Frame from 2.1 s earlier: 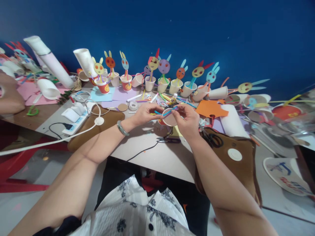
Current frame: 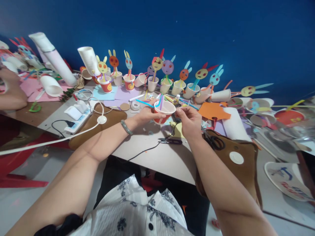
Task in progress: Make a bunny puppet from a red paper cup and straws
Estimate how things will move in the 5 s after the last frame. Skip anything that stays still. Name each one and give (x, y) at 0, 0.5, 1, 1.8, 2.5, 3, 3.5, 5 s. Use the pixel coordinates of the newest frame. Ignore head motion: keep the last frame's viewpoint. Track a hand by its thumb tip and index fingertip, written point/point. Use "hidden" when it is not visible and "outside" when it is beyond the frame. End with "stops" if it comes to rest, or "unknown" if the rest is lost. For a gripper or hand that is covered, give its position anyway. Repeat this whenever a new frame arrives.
red paper cup: (163, 111) (161, 113) (160, 113) (161, 111) (163, 110) (167, 110) (174, 110) (175, 107)
blue bendy straw: (149, 105) (147, 107) (148, 98) (144, 98) (146, 100) (154, 107) (156, 110) (161, 100)
thin pale stick: hidden (176, 110) (176, 109) (178, 107) (178, 106) (189, 111) (200, 115) (196, 112)
left hand: (168, 115)/(167, 107) (168, 117)/(169, 109) (158, 101)/(164, 102) (151, 95)/(158, 99) (153, 99)/(160, 100) (160, 112)/(165, 97) (167, 116)/(167, 110) (168, 111)/(170, 112)
right hand: (175, 108)/(177, 111) (183, 105)/(184, 109) (182, 104)/(184, 109) (184, 101)/(184, 109) (183, 103)/(182, 107) (159, 121)/(166, 109) (161, 120)/(178, 104) (163, 116)/(173, 107)

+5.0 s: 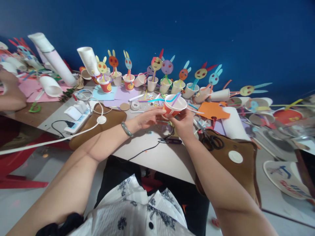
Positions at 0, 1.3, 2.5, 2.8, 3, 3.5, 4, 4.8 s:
red paper cup: (174, 107) (165, 110) (164, 110) (166, 112) (167, 113) (167, 114) (166, 111) (167, 111)
blue bendy straw: (161, 100) (150, 109) (149, 110) (151, 112) (152, 113) (153, 114) (154, 109) (155, 108)
thin pale stick: (195, 111) hidden (185, 109) (186, 107) (185, 106) (185, 105) (186, 102) (187, 104)
left hand: (167, 111)/(170, 112) (164, 100)/(169, 107) (161, 98)/(169, 107) (166, 103)/(170, 110) (168, 105)/(172, 112) (169, 108)/(173, 114) (161, 100)/(169, 108) (149, 85)/(151, 90)

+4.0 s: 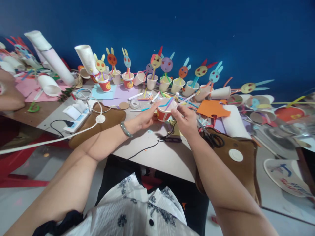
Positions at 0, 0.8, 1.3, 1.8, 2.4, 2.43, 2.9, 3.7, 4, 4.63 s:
red paper cup: (165, 109) (166, 109) (159, 116) stops
thin pale stick: (186, 100) (187, 102) (176, 115) stops
left hand: (161, 98)/(169, 107) (148, 83)/(150, 88) (160, 109)/(163, 107) (158, 106)/(159, 105) (162, 114)/(162, 114) (162, 115)/(162, 114) (160, 113)/(161, 115) (161, 112)/(160, 114) stops
right hand: (170, 109)/(168, 108) (162, 118)/(168, 112) (156, 124)/(160, 115) (155, 123)/(158, 118) (156, 124)/(157, 116) stops

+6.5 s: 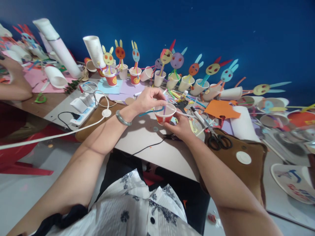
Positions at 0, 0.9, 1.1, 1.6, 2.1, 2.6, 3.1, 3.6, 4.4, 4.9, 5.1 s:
red paper cup: (165, 114) (163, 115) (163, 115) (184, 103) (179, 105) (176, 106) (175, 106) (174, 106) stops
blue bendy straw: (150, 111) (151, 112) (151, 112) (173, 92) (169, 95) (169, 99) (167, 100) (167, 102) (168, 102) (163, 98) (162, 99)
thin pale stick: (186, 115) (182, 116) (182, 116) (204, 111) (200, 111) (198, 110) (196, 110) (195, 111) (193, 112) stops
left hand: (168, 104)/(163, 101) (165, 104)/(164, 103) (167, 104)/(164, 102) (163, 84)/(158, 88) (169, 89)/(167, 92) (171, 89)/(165, 94) (169, 90)/(163, 93) (174, 93)/(166, 95) (176, 98)/(167, 98) (170, 85)/(162, 96) (166, 82)/(163, 91)
right hand: (160, 122)/(163, 111) (159, 124)/(161, 115) (159, 123)/(161, 114) (173, 109)/(180, 104) (170, 112)/(177, 104) (168, 115)/(175, 105) (167, 115)/(173, 107) (166, 116)/(172, 107) stops

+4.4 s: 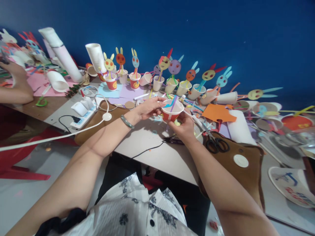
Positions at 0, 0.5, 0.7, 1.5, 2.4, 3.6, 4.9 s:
red paper cup: (172, 111) (171, 110) (170, 111) (167, 122) (161, 121) (157, 112) (161, 113)
blue bendy straw: (167, 106) (162, 103) (161, 103) (157, 106) (158, 107) (154, 99) (152, 94)
thin pale stick: (191, 116) (190, 116) (190, 115) (190, 124) (171, 122) (189, 104) hidden
left hand: (174, 102)/(166, 102) (168, 91)/(161, 101) (165, 87)/(161, 95) (170, 113)/(167, 107) (164, 113)/(165, 111) (165, 100)/(157, 104) (168, 94)/(162, 101)
right hand: (165, 120)/(170, 112) (165, 119)/(170, 111) (164, 120)/(169, 112) (179, 112)/(171, 105) (170, 114)/(170, 114) (189, 105)/(193, 107) (175, 96)/(182, 100)

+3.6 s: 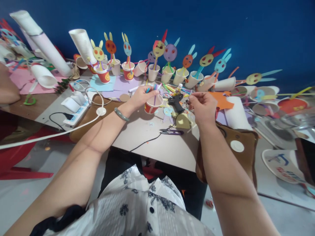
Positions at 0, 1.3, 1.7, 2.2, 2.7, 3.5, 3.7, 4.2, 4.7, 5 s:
red paper cup: (153, 103) (157, 104) (158, 110) (157, 112) (156, 104) (158, 102) (157, 102) (155, 111) stops
blue bendy straw: (149, 90) (147, 85) (154, 92) (153, 96) (152, 92) (154, 96) (153, 91) (154, 93) (153, 93) (156, 97)
yellow craft knife: hidden hidden (192, 84) (180, 90) (178, 91) (177, 94) (178, 93) (174, 96) stops
left hand: (161, 90)/(153, 95) (164, 83)/(157, 91) (168, 93)/(157, 99) (167, 96)/(154, 102) (164, 91)/(159, 96) (150, 70)/(150, 78) (165, 94)/(161, 89) (167, 95)/(161, 100) (167, 96)/(161, 100) (167, 101)/(160, 105)
right hand: (186, 93)/(190, 96) (172, 86)/(179, 89) (193, 70)/(188, 76) (171, 90)/(178, 88) (165, 95)/(171, 88) (165, 102)/(170, 91) (165, 101)/(170, 91) (163, 106)/(167, 96) stops

